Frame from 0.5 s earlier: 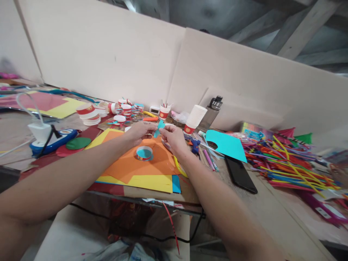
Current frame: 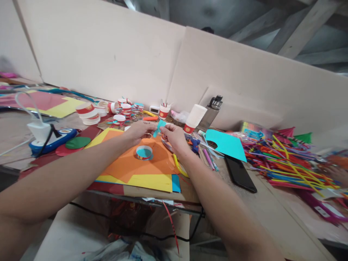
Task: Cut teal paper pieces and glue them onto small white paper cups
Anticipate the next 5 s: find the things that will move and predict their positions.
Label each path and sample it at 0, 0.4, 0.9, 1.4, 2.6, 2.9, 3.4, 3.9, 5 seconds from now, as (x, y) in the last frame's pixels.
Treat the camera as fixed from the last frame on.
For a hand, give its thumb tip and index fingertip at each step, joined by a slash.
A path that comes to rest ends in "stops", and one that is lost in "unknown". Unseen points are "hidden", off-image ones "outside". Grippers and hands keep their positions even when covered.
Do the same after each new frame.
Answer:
right hand: (159, 127)/(162, 132) (159, 128)/(163, 132) (159, 130)/(164, 135) (161, 127)/(164, 129) (161, 125)/(164, 128) (161, 125)/(163, 128) (161, 125)/(163, 128) (162, 123)/(163, 126) (163, 123)/(163, 124)

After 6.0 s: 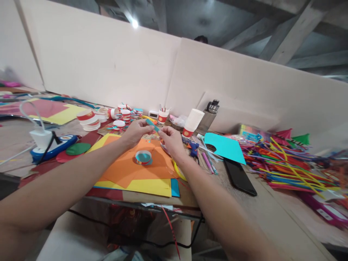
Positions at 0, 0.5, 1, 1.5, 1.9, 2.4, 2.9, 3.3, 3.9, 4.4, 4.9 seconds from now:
yellow-handled scissors: (177, 167) (177, 167) (177, 167) (177, 167) (177, 167) (177, 167) (176, 160) (175, 153) stops
teal paper strip: (153, 126) (157, 126) (157, 126) (156, 127) (153, 128) (152, 128) (152, 129) (147, 120) (154, 129) (155, 130) (157, 131)
left hand: (155, 128)/(153, 129) (159, 128)/(155, 130) (159, 128)/(157, 130) (159, 129)/(154, 132) (156, 128)/(152, 131) (155, 128)/(151, 130) (154, 128)/(152, 129) (146, 121)/(145, 120) (156, 129)/(153, 131) (157, 132)/(153, 133) (160, 133)/(156, 134)
right hand: (159, 131)/(160, 134) (157, 132)/(159, 136) (156, 133)/(158, 136) (155, 135)/(156, 138) (155, 136)/(156, 140) (168, 146)/(172, 152) (180, 165)/(177, 155) (175, 155)/(170, 150) (173, 153)/(169, 145) (173, 152)/(170, 147) (171, 154)/(168, 150)

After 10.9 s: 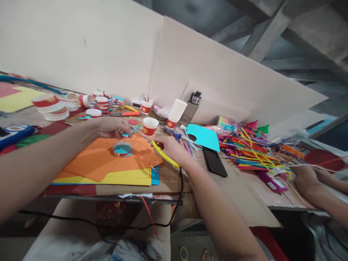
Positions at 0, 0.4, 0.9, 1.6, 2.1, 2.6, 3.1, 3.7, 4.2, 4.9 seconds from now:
yellow-handled scissors: (155, 145) (156, 148) (154, 150) (154, 154) stops
teal paper strip: (132, 130) (133, 131) (137, 129) (138, 124) (140, 126) (140, 126) (141, 127) (153, 122) (146, 125) (144, 127)
teal paper strip: hidden hidden hidden hidden hidden hidden hidden (143, 135) (144, 151) (144, 151)
left hand: (136, 135)/(129, 134) (138, 131)/(135, 131) (140, 127)/(136, 128) (140, 120)/(138, 125) (142, 123)/(141, 127) (141, 122)/(138, 128) (141, 124)/(139, 129) (144, 134)/(142, 136) (146, 124)/(145, 127) (147, 126)/(143, 130)
right hand: (157, 150)/(149, 149) (155, 149)/(154, 150) (156, 152)/(157, 148) (135, 126)/(135, 129) (139, 129)/(137, 131) (142, 126)/(137, 132) (141, 128)/(137, 133) (149, 123)/(150, 130) (144, 125)/(146, 135) (148, 123)/(148, 127)

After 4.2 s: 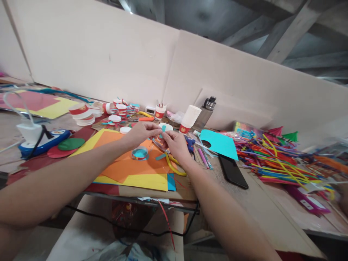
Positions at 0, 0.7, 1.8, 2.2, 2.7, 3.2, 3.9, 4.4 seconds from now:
yellow-handled scissors: (171, 160) (171, 160) (171, 160) (171, 160) (171, 160) (171, 153) (178, 141) (171, 141)
teal paper strip: (163, 131) (161, 134) (163, 130) (163, 131) (158, 126) (155, 122) (160, 120) (160, 120)
left hand: (163, 131)/(161, 134) (164, 133)/(160, 136) (163, 134)/(159, 136) (163, 134)/(160, 137) (159, 129)/(154, 132) (155, 124)/(152, 128) (159, 123)/(160, 124) (160, 124)/(160, 123)
right hand: (161, 132)/(162, 141) (164, 130)/(164, 133) (162, 131)/(159, 127) (162, 131)/(161, 130) (172, 148)/(174, 150) (176, 158)/(171, 150) (168, 143)/(169, 136) (160, 142)/(162, 139)

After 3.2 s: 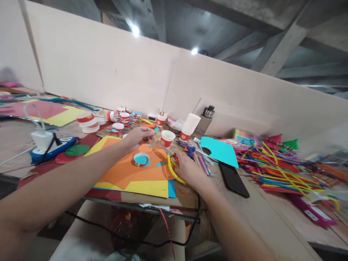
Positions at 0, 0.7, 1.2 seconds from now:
yellow-handled scissors: (171, 160) (178, 148) (171, 148)
left hand: (157, 132)/(154, 136) (160, 131)/(161, 132) (161, 132)/(161, 131)
right hand: (176, 165)/(172, 157) (169, 150)/(169, 144) (161, 149)/(163, 147)

